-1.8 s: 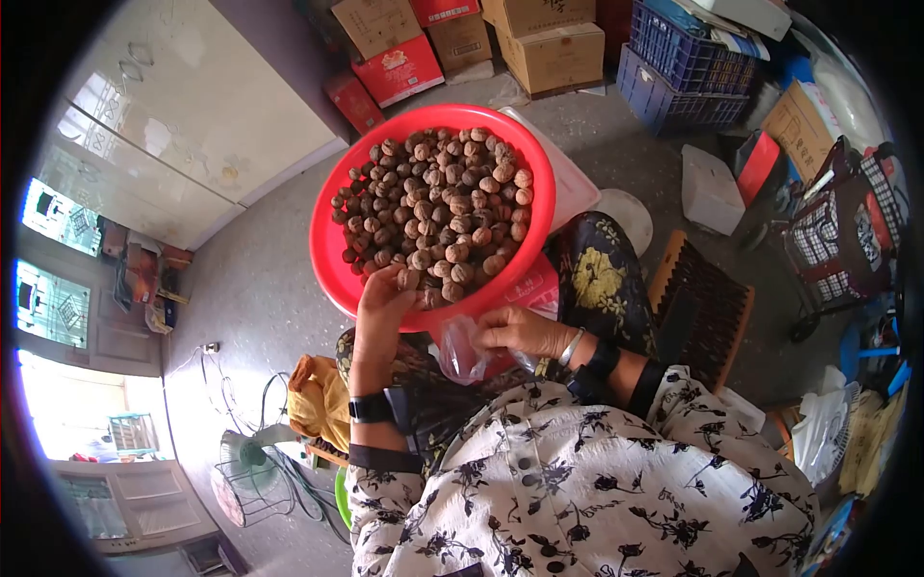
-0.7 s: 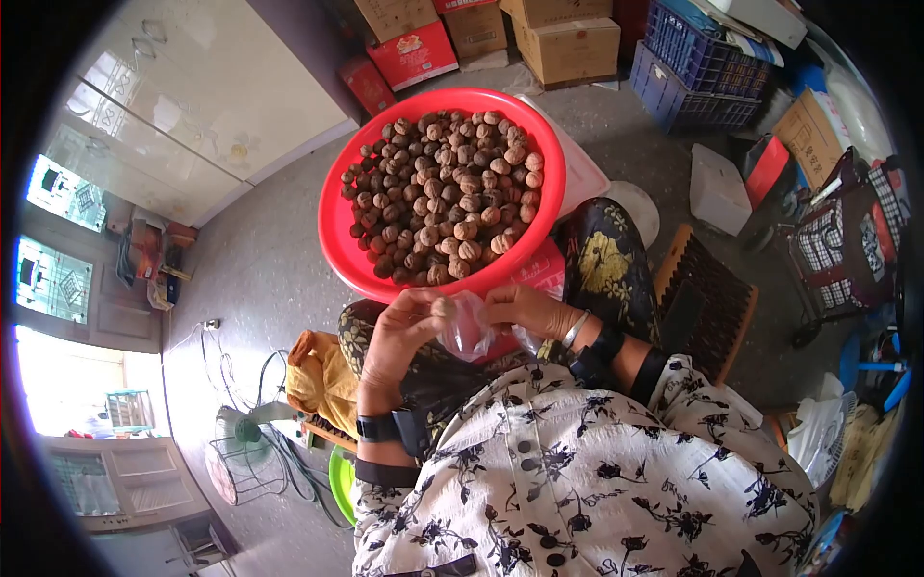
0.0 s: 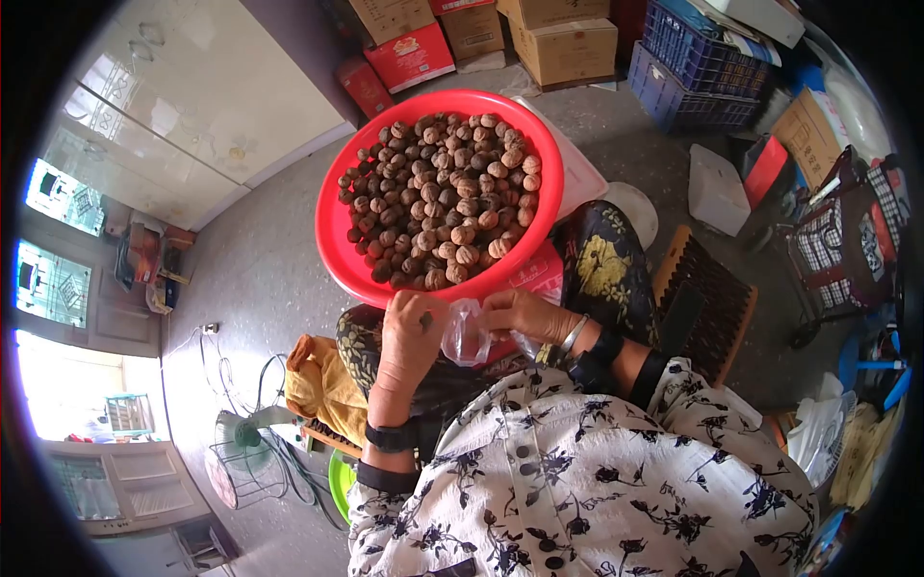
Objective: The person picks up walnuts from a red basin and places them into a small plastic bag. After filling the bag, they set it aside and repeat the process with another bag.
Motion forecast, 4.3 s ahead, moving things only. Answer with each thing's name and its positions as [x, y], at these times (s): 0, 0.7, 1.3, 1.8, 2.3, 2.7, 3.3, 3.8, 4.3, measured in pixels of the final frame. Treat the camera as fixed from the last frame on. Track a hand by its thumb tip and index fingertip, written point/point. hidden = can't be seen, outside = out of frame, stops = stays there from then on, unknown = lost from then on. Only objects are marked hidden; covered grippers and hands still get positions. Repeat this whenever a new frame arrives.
light brown walnut: hidden hidden [423, 274] [427, 293] hidden hidden hidden hidden hidden
left hand: [445, 315]/[441, 305] [460, 281]/[445, 269] [416, 287]/[414, 256] [435, 310]/[421, 274] [468, 347]/[462, 318] [453, 330]/[448, 314] [446, 279]/[423, 278] [420, 266]/[419, 254] [406, 285]/[419, 256]

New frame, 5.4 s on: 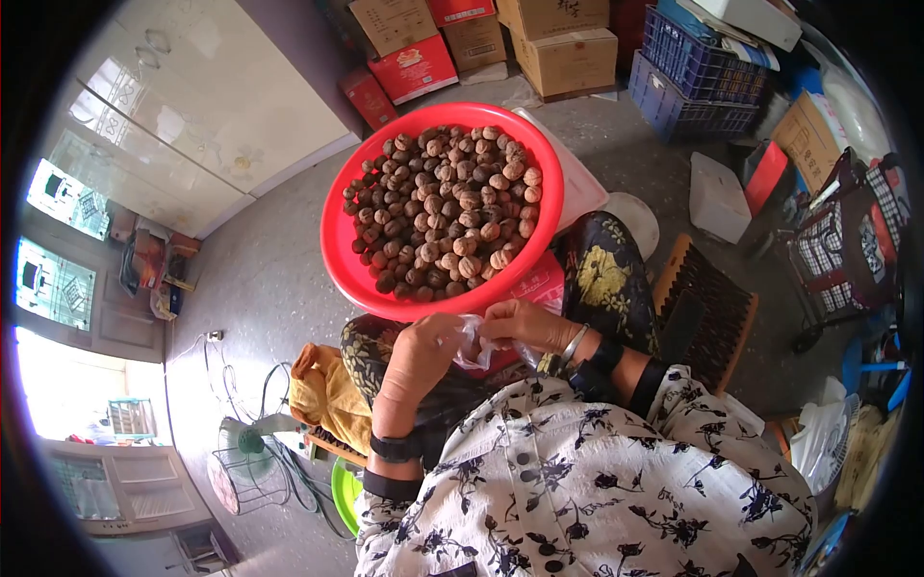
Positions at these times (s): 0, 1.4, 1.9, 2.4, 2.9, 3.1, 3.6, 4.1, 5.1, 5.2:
left hand: [462, 340]/[460, 326] [445, 280]/[437, 252] [431, 294]/[437, 269] [467, 350]/[469, 329] [460, 349]/[459, 323] [456, 341]/[453, 321] [466, 273]/[471, 251] [466, 274]/[459, 249] [457, 332]/[463, 318] [463, 342]/[469, 329]

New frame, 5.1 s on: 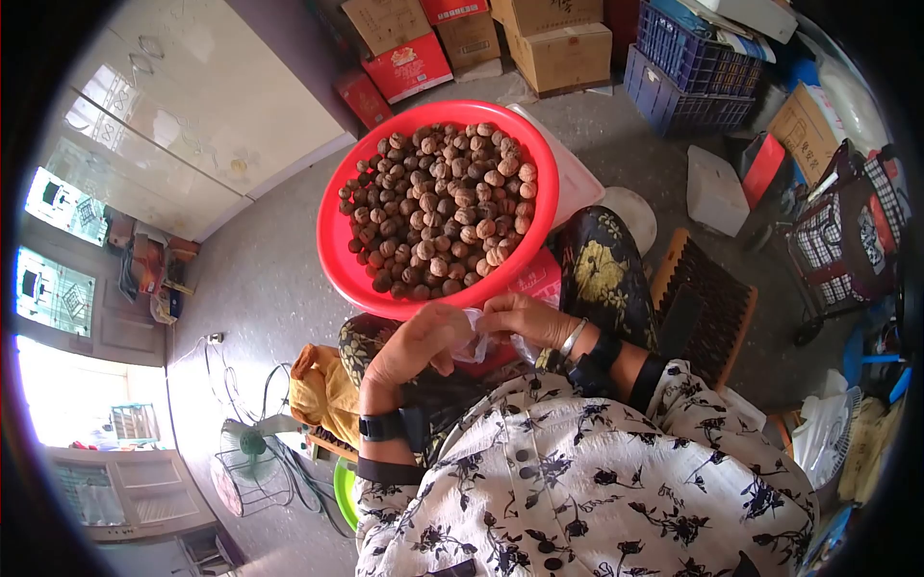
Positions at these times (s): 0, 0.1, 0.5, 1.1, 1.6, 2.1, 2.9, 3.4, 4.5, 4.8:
light brown walnut: hidden hidden hidden hidden [494, 255] [467, 259] [455, 306] hidden hidden hidden
left hand: [453, 330]/[460, 316] [460, 340]/[466, 326] [466, 349]/[461, 322] [469, 286]/[475, 272] [484, 263]/[500, 246] [466, 271]/[462, 242] [455, 307]/[456, 299] [467, 351]/[463, 324] [439, 281]/[438, 260] [437, 271]/[434, 256]

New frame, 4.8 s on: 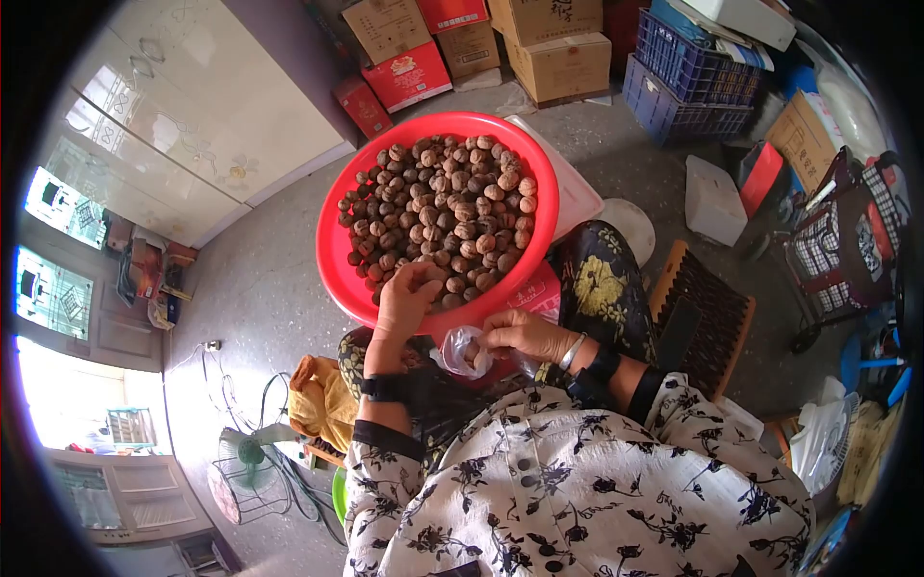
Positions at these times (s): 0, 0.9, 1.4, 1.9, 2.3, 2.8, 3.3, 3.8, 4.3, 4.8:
brown walnut: hidden hidden hidden hidden hidden hidden hidden [395, 302] [447, 337] hidden
left hand: [438, 285]/[435, 269] [454, 349]/[457, 329] [454, 351]/[442, 347] [454, 352]/[450, 353] [441, 350]/[437, 354] [399, 312]/[392, 308] [408, 306]/[393, 305] [390, 313]/[396, 295] [440, 341]/[446, 325] [437, 338]/[433, 326]

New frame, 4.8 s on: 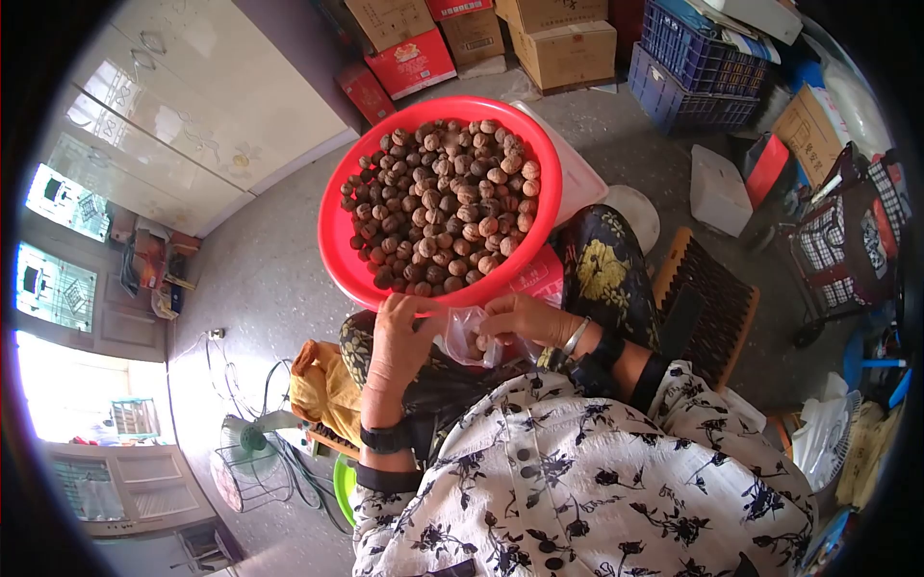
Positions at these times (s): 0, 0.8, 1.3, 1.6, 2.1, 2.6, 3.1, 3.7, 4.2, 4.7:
dark brown walnut: hidden hidden [395, 280] [407, 292] [428, 309] [454, 324] hidden hidden hidden hidden
left hand: [439, 322]/[435, 309] [398, 287]/[387, 272] [387, 286]/[390, 264] [396, 299]/[400, 273] [420, 313]/[422, 292] [450, 336]/[450, 310] [430, 319]/[429, 304] [420, 275]/[405, 261] [422, 278]/[410, 257] [408, 290]/[398, 265]

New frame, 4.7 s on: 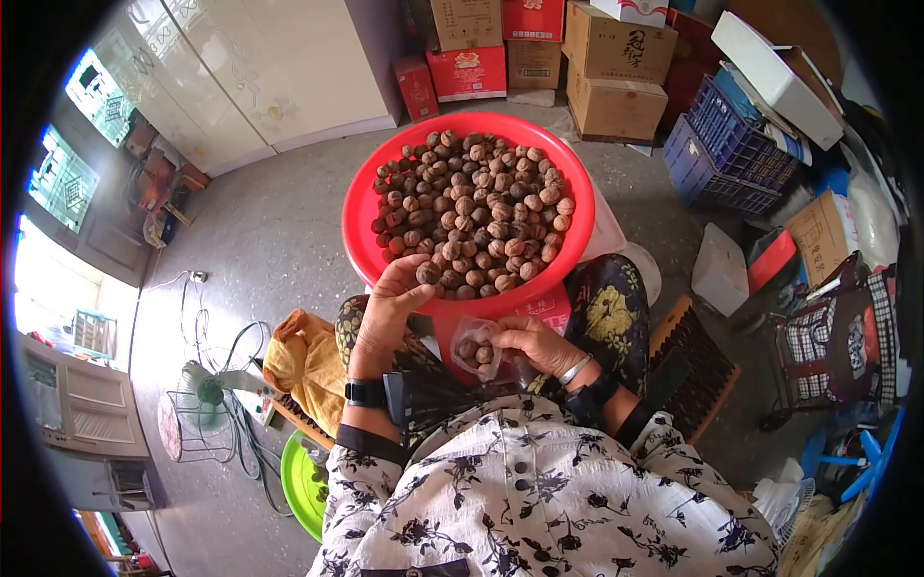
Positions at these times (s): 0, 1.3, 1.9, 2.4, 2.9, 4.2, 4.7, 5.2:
dark brown walnut: [429, 273] [478, 338] hidden hidden hidden hidden hidden hidden
light brown walnut: hidden hidden hidden [447, 257] [447, 250] [444, 250] [464, 308] hidden
left hand: [432, 285]/[428, 258] [466, 352]/[484, 316] [455, 282]/[455, 243] [455, 271]/[453, 256] [442, 257]/[442, 235] [440, 262]/[444, 235] [457, 320]/[467, 292] [459, 320]/[465, 299]

